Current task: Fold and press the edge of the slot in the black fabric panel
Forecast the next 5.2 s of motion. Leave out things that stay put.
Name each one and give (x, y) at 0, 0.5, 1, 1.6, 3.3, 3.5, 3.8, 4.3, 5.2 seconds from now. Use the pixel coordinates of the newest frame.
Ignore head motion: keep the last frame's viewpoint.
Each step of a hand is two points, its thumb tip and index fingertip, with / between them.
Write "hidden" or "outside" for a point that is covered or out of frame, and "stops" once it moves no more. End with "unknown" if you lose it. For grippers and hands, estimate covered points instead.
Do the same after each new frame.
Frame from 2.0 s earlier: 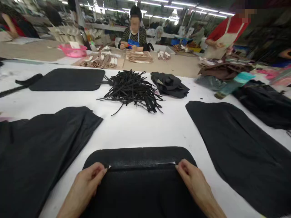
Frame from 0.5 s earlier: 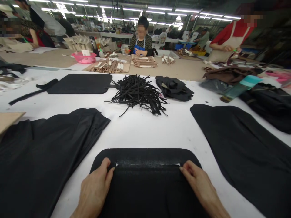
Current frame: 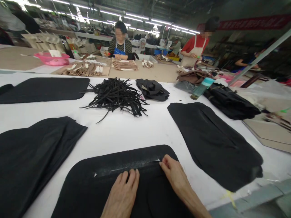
thin black strip: (128, 170) (128, 170) (128, 170) (127, 170) (123, 174) (123, 174) (123, 174) hidden hidden
thin black strip: hidden hidden hidden hidden (138, 201) (133, 195) (130, 184) (129, 165) (128, 164)
left hand: (125, 189)/(139, 172) (133, 183)/(143, 167) (137, 181)/(152, 169) (137, 180)/(148, 166) unknown
right hand: (163, 164)/(166, 169) (164, 161)/(167, 169) (163, 160)/(166, 168) (163, 161)/(165, 168) (142, 178)/(138, 170) (144, 182)/(151, 189) (154, 175)/(158, 185) (157, 157)/(159, 164) (156, 157)/(162, 163)

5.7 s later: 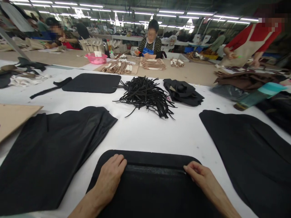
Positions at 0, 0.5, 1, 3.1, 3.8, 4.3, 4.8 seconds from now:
left hand: (117, 167)/(125, 167) (116, 175)/(134, 164) (123, 173)/(134, 164) (137, 173)/(152, 164) (114, 171)/(125, 160) (101, 169)/(114, 157) (131, 186)/(143, 177)
right hand: (183, 166)/(191, 175) (186, 166)/(189, 174) (186, 166)/(190, 174) (183, 182)/(177, 167) (200, 187)/(187, 171) (195, 181)/(188, 171) (162, 160)/(158, 157)

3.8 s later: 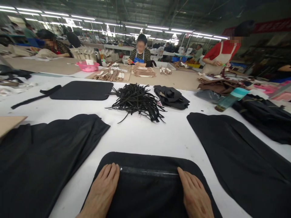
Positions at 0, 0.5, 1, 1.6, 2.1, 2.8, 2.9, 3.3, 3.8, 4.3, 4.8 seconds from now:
black fabric panel with slot: (148, 191) (148, 191) (142, 189) (142, 188) (144, 191) (146, 189) (146, 189) (143, 189) (145, 194) (143, 193) (143, 193)
left hand: (107, 179)/(118, 166) (93, 178)/(108, 165) (125, 193)/(137, 182) (133, 199)/(146, 187) (143, 189)/(154, 178) (163, 181)/(169, 183) (164, 182)/(170, 185) (165, 182)/(167, 186) (135, 180)/(140, 183) (120, 175)/(126, 179) (119, 170)/(122, 172)
right hand: (190, 185)/(178, 170) (186, 179)/(180, 171) (155, 163)/(151, 160) (152, 152)/(151, 154) (154, 155)/(156, 162) (183, 168)/(176, 161) (186, 167)/(178, 160) (182, 169)/(171, 157) (176, 181)/(168, 182) (162, 181)/(155, 182) (144, 179)/(140, 180)

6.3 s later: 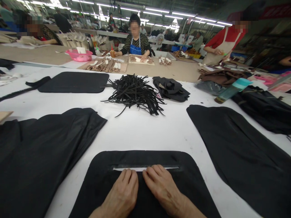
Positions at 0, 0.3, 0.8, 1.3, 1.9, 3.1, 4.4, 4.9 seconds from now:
black fabric panel with slot: (144, 188) (143, 189) (142, 187) (143, 185) (144, 182) (146, 187) (147, 185) (145, 184)
left hand: (132, 184)/(139, 173) (133, 188)/(141, 172) (138, 184)/(154, 171) (137, 183)/(154, 171) (169, 185)/(176, 177) (171, 184)/(184, 177) (116, 182)/(125, 173) (106, 183)/(119, 173)
right hand: (147, 178)/(142, 174) (155, 181)/(150, 176) (178, 181)/(169, 175) (194, 183)/(182, 172) (185, 167)/(185, 171) (193, 164)/(189, 164) (132, 178)/(124, 174) (131, 181)/(119, 171)

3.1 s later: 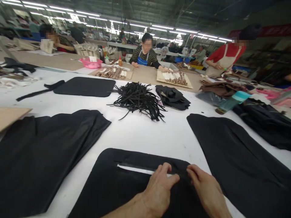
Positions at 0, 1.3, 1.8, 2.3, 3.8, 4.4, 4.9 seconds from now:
left hand: (168, 187)/(181, 181) (116, 180)/(125, 173) (107, 179)/(119, 172) (110, 168)/(120, 165) (117, 162)/(121, 165) (119, 160)/(120, 166) (120, 159)/(121, 164)
right hand: (190, 170)/(186, 171) (131, 179)/(124, 174) (129, 181)/(120, 170) (132, 169)/(127, 172) (142, 166)/(138, 167) (151, 166)/(150, 169) (152, 165)/(151, 170)

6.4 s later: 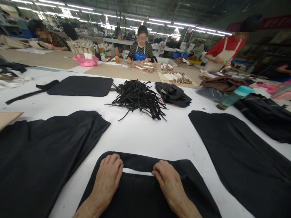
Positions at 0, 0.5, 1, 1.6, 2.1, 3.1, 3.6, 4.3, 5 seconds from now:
black fabric panel with slot: (148, 190) (148, 190) (148, 189) (147, 190) (149, 190) (149, 191) (148, 190) (145, 187) (144, 186)
left hand: (121, 164)/(123, 168) (121, 163)/(123, 167) (119, 163)/(121, 166) (123, 174)/(129, 170) (131, 181)/(140, 167) (104, 178)/(120, 165) (143, 180)/(150, 171) (141, 182)/(149, 171) (141, 184)/(152, 171)
right hand: (156, 171)/(155, 176) (158, 168)/(154, 172) (158, 167)/(154, 170) (158, 166)/(154, 169) (157, 165)/(154, 168) (157, 164)/(155, 169) (157, 168)/(154, 171) (175, 170)/(173, 174) (175, 165)/(172, 169)

